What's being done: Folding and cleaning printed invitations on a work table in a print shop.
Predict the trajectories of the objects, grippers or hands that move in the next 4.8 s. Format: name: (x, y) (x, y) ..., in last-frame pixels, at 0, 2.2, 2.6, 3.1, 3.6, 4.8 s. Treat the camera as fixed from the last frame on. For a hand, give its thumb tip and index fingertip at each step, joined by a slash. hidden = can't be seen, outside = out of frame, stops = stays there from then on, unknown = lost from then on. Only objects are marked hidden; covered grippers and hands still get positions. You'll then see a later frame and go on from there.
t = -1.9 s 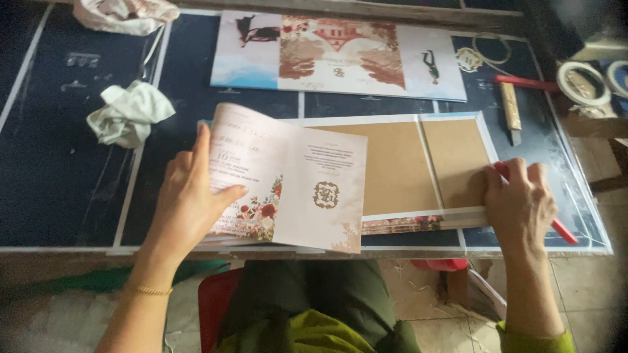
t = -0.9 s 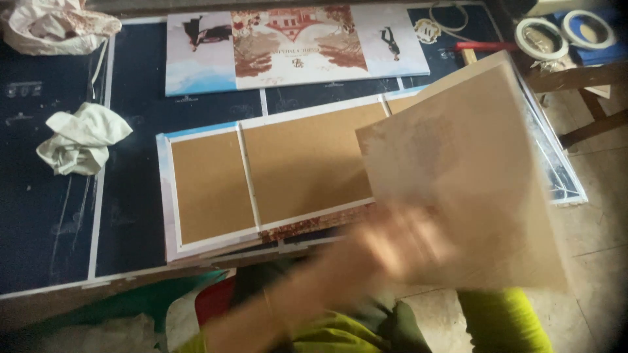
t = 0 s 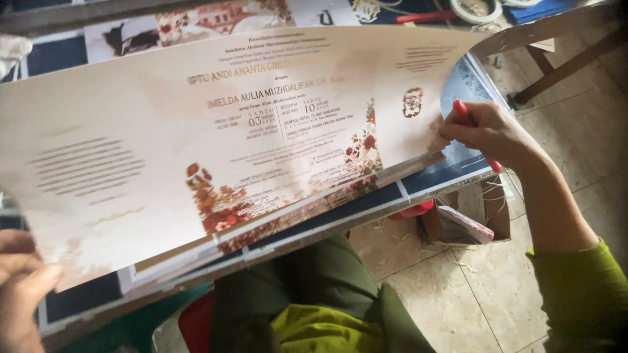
printed floral invitation sheet: (275, 137) (242, 189) (266, 188) (275, 180) (268, 168) (268, 167)
red pen-like creasing tool: (476, 135) hidden (458, 152) (447, 133) (439, 145) (448, 140)
left hand: (52, 270)/(46, 276) (122, 271)/(108, 235) (115, 284)/(105, 244) (114, 281)/(104, 242) (343, 183)/(353, 152) (321, 120)/(295, 86)

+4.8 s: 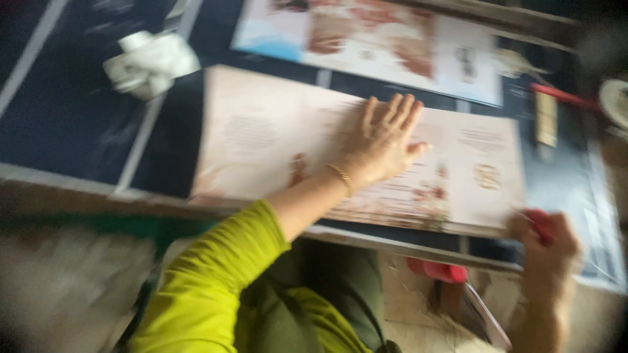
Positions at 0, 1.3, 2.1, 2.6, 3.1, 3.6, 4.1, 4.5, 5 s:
red pen-like creasing tool: (540, 227) (561, 228) (458, 232) (463, 298) (465, 299) (453, 207) (450, 166) (435, 284) (311, 147)
left hand: (427, 146)/(419, 104) (302, 122)/(304, 87) (431, 222)/(431, 171) (428, 219)/(429, 168) (426, 216)/(428, 168) (426, 218)/(427, 170) (426, 218)/(425, 169) (264, 137)/(244, 93) (230, 125)/(214, 93)
right hand: (518, 220)/(525, 220) (550, 240)/(547, 213) (443, 162)/(452, 164) (448, 217)/(456, 224) (446, 209)/(457, 225) (446, 147)/(451, 155) (441, 110)/(446, 110) (440, 219)/(439, 219) (303, 94)/(308, 97)

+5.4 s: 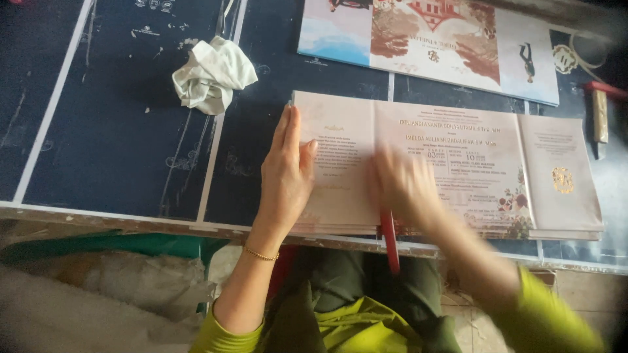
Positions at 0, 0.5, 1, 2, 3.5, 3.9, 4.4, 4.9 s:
red pen-like creasing tool: (388, 230) (390, 300) (391, 299) hidden hidden outside (627, 143) (591, 150)
left hand: (313, 144)/(297, 108) (313, 141)/(293, 105) (312, 140)/(294, 105) (308, 141)/(298, 107) (302, 137)/(297, 106) (448, 196)/(450, 145) (534, 230)/(547, 180) (539, 236)/(523, 172)
right hand: (375, 164)/(378, 165) (376, 212)/(379, 216) (375, 210)/(377, 200) (474, 111)/(468, 108) (358, 218)/(350, 192) (589, 224)/(578, 217) (570, 123)/(562, 129) (526, 147)/(522, 143)

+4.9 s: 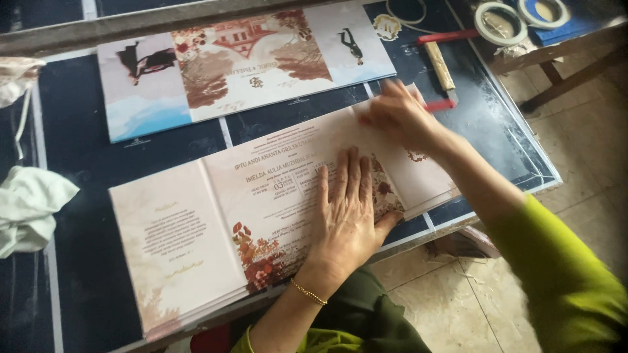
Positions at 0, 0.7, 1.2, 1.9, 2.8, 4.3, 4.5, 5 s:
red pen-like creasing tool: (427, 108) (399, 126) (384, 177) (352, 286) (506, 224) (401, 265) (238, 306) (375, 220)
crumpled white cloth: (31, 209) (31, 209) (31, 209) (293, 196) (422, 188) (337, 199) (177, 259) (289, 179)
left hand: (403, 215)/(366, 161) (401, 218)/(357, 160) (390, 224)/(358, 178) (281, 234)/(274, 190) (290, 210)/(272, 164) (131, 221)/(99, 195) (138, 216)/(115, 190) (128, 237)/(116, 208)
right hand: (376, 126)/(372, 124) (333, 125)/(338, 116) (335, 124)/(333, 119) (304, 215)/(292, 194) (431, 176)/(446, 176) (344, 218)/(354, 195) (163, 313)/(175, 304) (317, 208)/(305, 191)

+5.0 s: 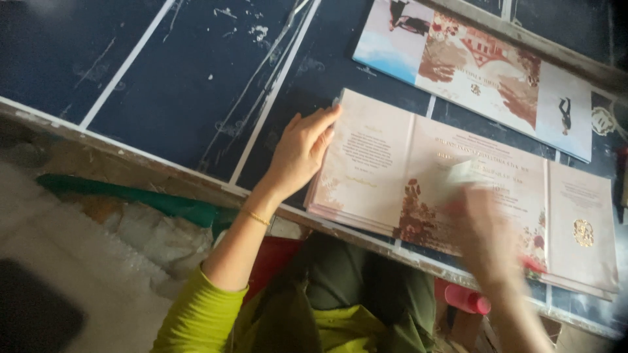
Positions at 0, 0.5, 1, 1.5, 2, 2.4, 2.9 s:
red pen-like creasing tool: (520, 260) (409, 100) (414, 116) (618, 218) (386, 149) (626, 231) (447, 170)
crumpled white cloth: (463, 178) (328, 84) (331, 101) (571, 144) (323, 102) (617, 160) (392, 112)
left hand: (332, 133)/(342, 107) (322, 184)/(326, 141) (328, 186)/(326, 132) (325, 186)/(332, 142) (321, 190)/(334, 147) (323, 190)/(331, 142) (382, 151)/(380, 111)
right hand: (461, 216)/(466, 197) (361, 97)/(356, 86) (359, 112)/(356, 102) (558, 152)/(574, 165) (347, 122)/(353, 109) (589, 166)/(593, 176) (416, 135)/(421, 121)

